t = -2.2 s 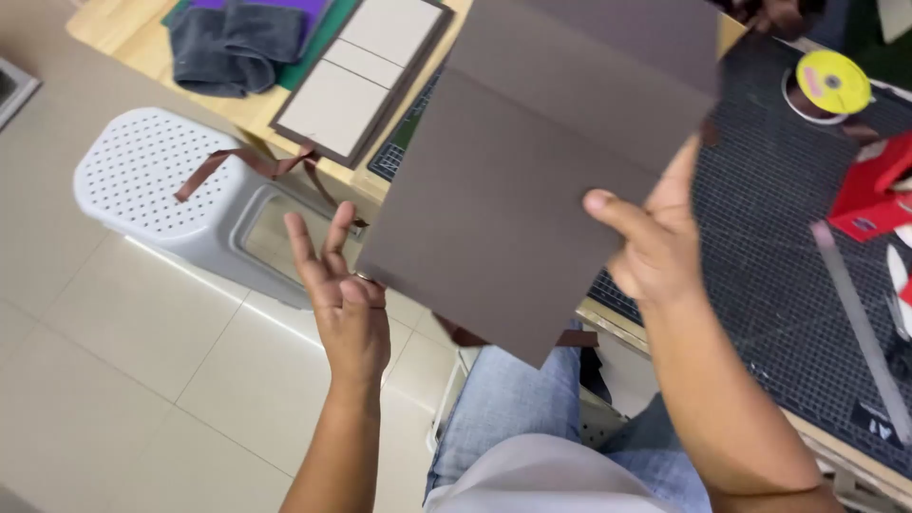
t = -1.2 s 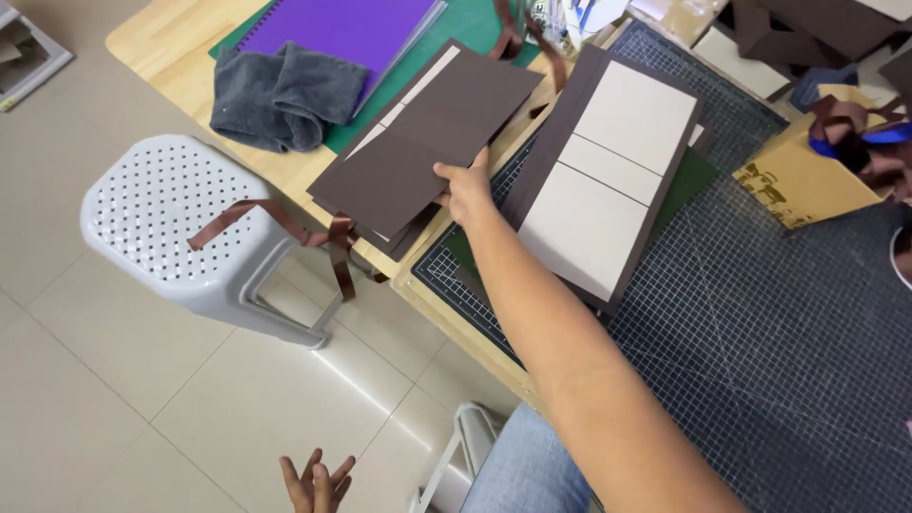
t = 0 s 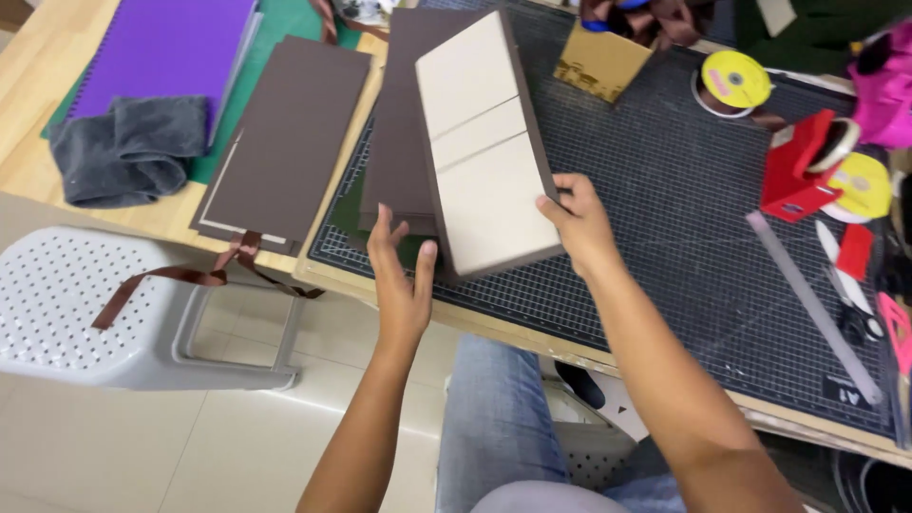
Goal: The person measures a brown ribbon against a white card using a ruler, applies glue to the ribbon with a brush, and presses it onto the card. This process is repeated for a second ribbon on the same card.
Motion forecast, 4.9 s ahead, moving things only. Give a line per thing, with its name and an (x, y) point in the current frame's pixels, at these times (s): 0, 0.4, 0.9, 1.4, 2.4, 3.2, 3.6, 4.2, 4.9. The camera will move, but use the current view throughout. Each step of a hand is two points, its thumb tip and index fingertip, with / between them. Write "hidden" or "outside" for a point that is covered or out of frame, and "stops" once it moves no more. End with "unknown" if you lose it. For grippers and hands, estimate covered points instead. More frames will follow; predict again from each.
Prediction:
brown cover with white card panels: (480, 143) (643, 234) (682, 214) (672, 211) stops
steel ruler: (814, 306) (814, 306) (814, 306) (806, 288) (802, 351) (815, 363) (760, 337) (765, 340) (776, 341)
left hand: (430, 245)/(381, 208) (565, 339)/(543, 285) (646, 337)/(641, 269) (646, 316)/(652, 258) (646, 317)/(646, 256) (645, 302)/(649, 264) (661, 318)/(684, 275) (662, 326)/(687, 282) (664, 328)/(696, 286)
right hand: (536, 199)/(548, 181) (715, 328)/(723, 312) (797, 306)/(818, 308) (813, 315)/(837, 301) (801, 414)/(826, 396) (854, 430)/(867, 399) (798, 371)/(800, 345) (784, 351)/(791, 334) (784, 351)/(795, 337)

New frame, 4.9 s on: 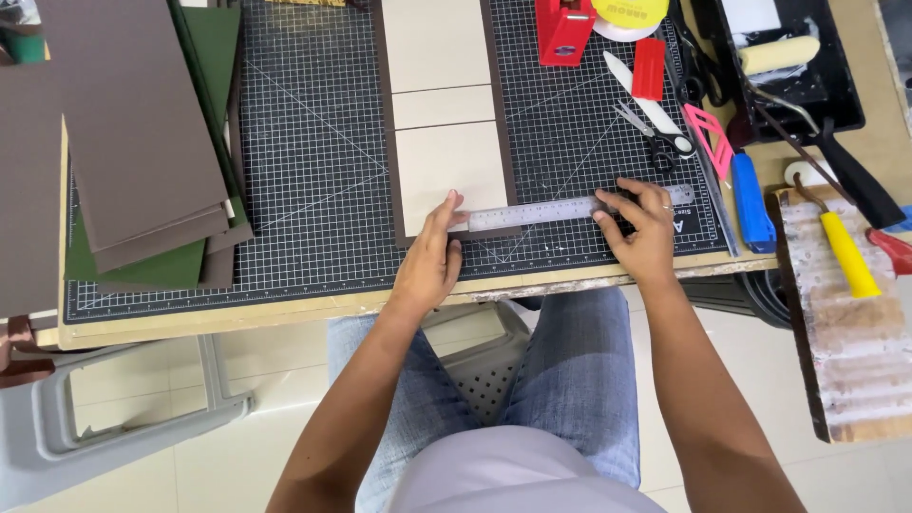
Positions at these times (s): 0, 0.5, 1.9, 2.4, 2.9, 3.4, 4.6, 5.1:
left hand: (452, 245)/(452, 191) (451, 244)/(447, 188) (448, 242)/(444, 185) (448, 242)/(444, 185) (424, 235)/(399, 180) (335, 221)/(278, 183) (337, 221)/(279, 174) (396, 252)/(323, 137)
right hand: (597, 212)/(598, 195) (595, 212)/(597, 196) (594, 212)/(596, 194) (596, 213)/(598, 191) (607, 205)/(614, 180) outside unknown

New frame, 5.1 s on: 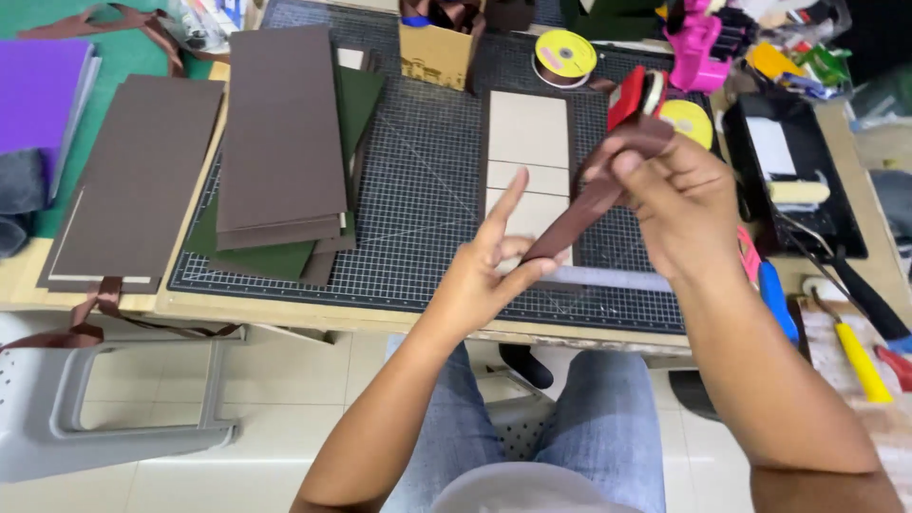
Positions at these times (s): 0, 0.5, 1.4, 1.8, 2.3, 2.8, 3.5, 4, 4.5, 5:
brown satin ribbon: (591, 202) (730, 263) (718, 304) (700, 374) (652, 323) (618, 334) (622, 325) (614, 309) (607, 296) (606, 297)
long thin glue brush: (824, 274) (824, 274) (824, 274) (824, 274) (824, 274) (824, 274) (819, 281) (873, 193) (822, 151) (812, 164)
left hand: (551, 269)/(514, 178) (546, 263)/(530, 214) (590, 275)/(563, 225) (692, 354)/(746, 301) (621, 313)/(593, 240) (622, 322)/(570, 250) (627, 328)/(583, 254) (620, 306)/(579, 244) (610, 302)/(571, 240) (607, 298)/(568, 237)
right hand: (622, 163)/(612, 148) (801, 257)/(807, 254) (837, 332)/(848, 332) (747, 344)/(708, 324) (647, 336)/(640, 338) (666, 323)/(667, 312) (836, 283)/(839, 279) (907, 172)/(897, 181) (820, 142)/(819, 151) (830, 151)/(818, 159)

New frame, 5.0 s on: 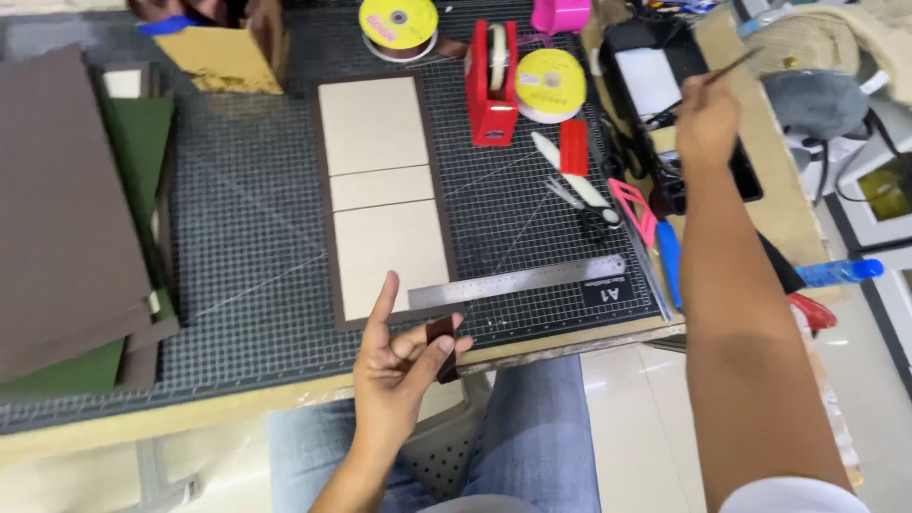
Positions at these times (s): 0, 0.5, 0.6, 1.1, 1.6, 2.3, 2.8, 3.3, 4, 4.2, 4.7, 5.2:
brown satin ribbon: (443, 345) (412, 350) (402, 364) (376, 385) (383, 388) (382, 384) (382, 382) (386, 384) (387, 386) (388, 384) stops
long thin glue brush: (698, 87) (602, 370) (569, 412) (501, 464) (477, 476) (514, 449) (506, 443) (492, 444) (497, 447) (502, 432) (508, 417) (538, 382)
left hand: (443, 348)/(389, 279) (419, 364)/(352, 296) (414, 374)/(347, 305) (388, 399)/(309, 331) (392, 408)/(316, 336) (388, 402)/(315, 331) (393, 403)/(322, 328) (394, 401)/(323, 330) (395, 402)/(324, 331) (396, 401)/(324, 331) (398, 399)/(328, 329) (399, 399)/(331, 327)
right hand: (705, 76)/(696, 86) (600, 355)/(564, 342) (553, 382)/(517, 369) (478, 416)/(451, 404) (457, 427)/(433, 415) (484, 414)/(457, 401) (477, 411)/(450, 401) (467, 418)/(439, 410) (446, 423)/(426, 413) (456, 414)/(433, 404) (469, 405)/(444, 397) (510, 370)/(488, 365)

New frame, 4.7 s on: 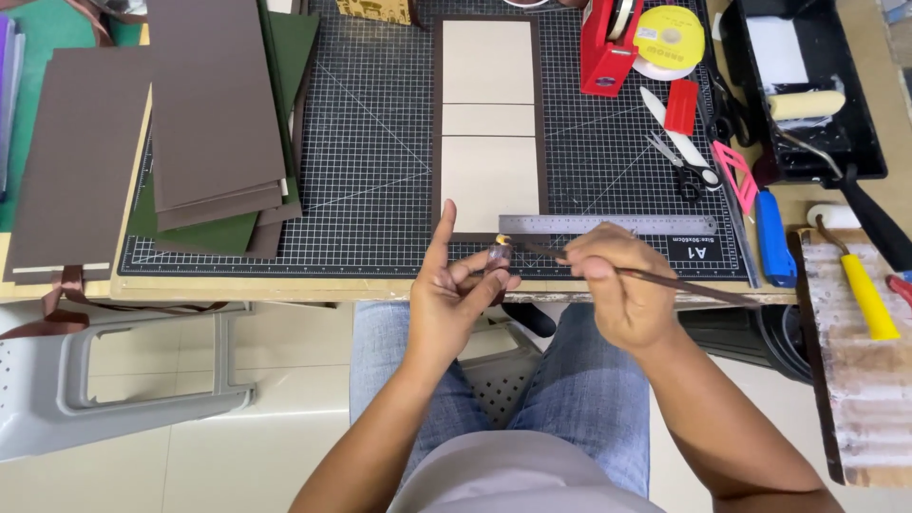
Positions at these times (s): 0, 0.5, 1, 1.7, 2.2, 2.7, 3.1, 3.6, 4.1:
brown satin ribbon: (497, 262) (499, 263) (500, 260) (518, 261) (488, 318) (497, 280) stops
long thin glue brush: (630, 272) (650, 263) (866, 191) (830, 190) stops
left hand: (503, 279)/(450, 209) (503, 280)/(451, 209) (498, 276)/(435, 199) (514, 280)/(429, 199) (503, 314)/(418, 213) (445, 254)/(399, 205) (456, 251)/(440, 200) (459, 248)/(449, 201) (456, 248)/(448, 198)
right hand: (593, 259)/(564, 258) (627, 246)/(601, 247) (882, 180)/(859, 177) (684, 232)/(686, 240) (501, 313)/(479, 301) (498, 268)/(501, 270) (489, 258)/(493, 262) stops

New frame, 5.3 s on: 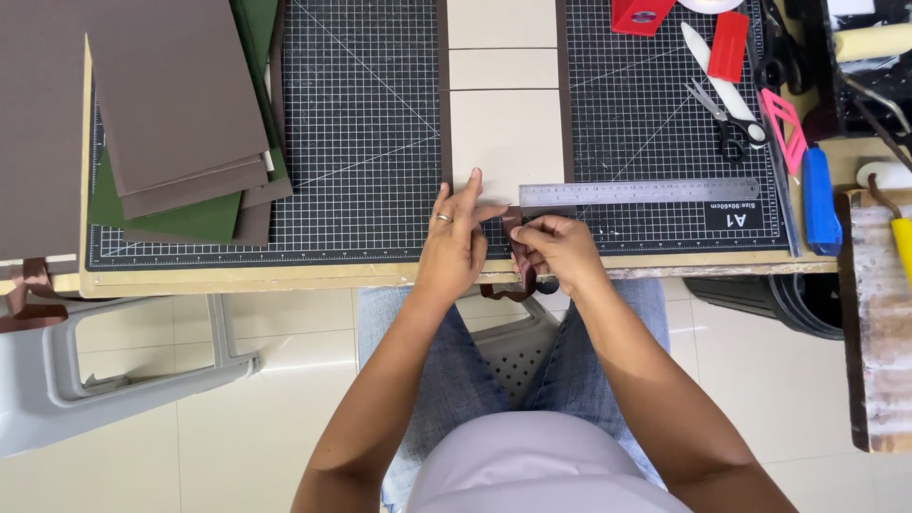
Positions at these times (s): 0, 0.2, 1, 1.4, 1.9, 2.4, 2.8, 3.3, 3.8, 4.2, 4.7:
brown satin ribbon: (519, 259) (520, 260) (521, 260) (520, 261) (518, 262) (512, 270) (510, 290) (512, 269) stops
left hand: (477, 229)/(477, 172) (481, 232)/(485, 175) (480, 231)/(486, 173) (480, 232)/(484, 174) (479, 234)/(489, 175) (480, 234)/(490, 176) (480, 235)/(490, 178) (488, 268)/(496, 221) (490, 270)/(498, 222) (492, 271)/(499, 222) (488, 272)/(486, 220)
right hand: (511, 234)/(515, 236) (511, 233)/(514, 235) (511, 232)/(513, 234) (511, 234)/(515, 236) (515, 249)/(527, 240) (508, 324)/(515, 311) (528, 374)/(537, 352) (542, 226)/(534, 222) (551, 204)/(541, 200) (582, 186)/(577, 180) (571, 182)/(569, 174)

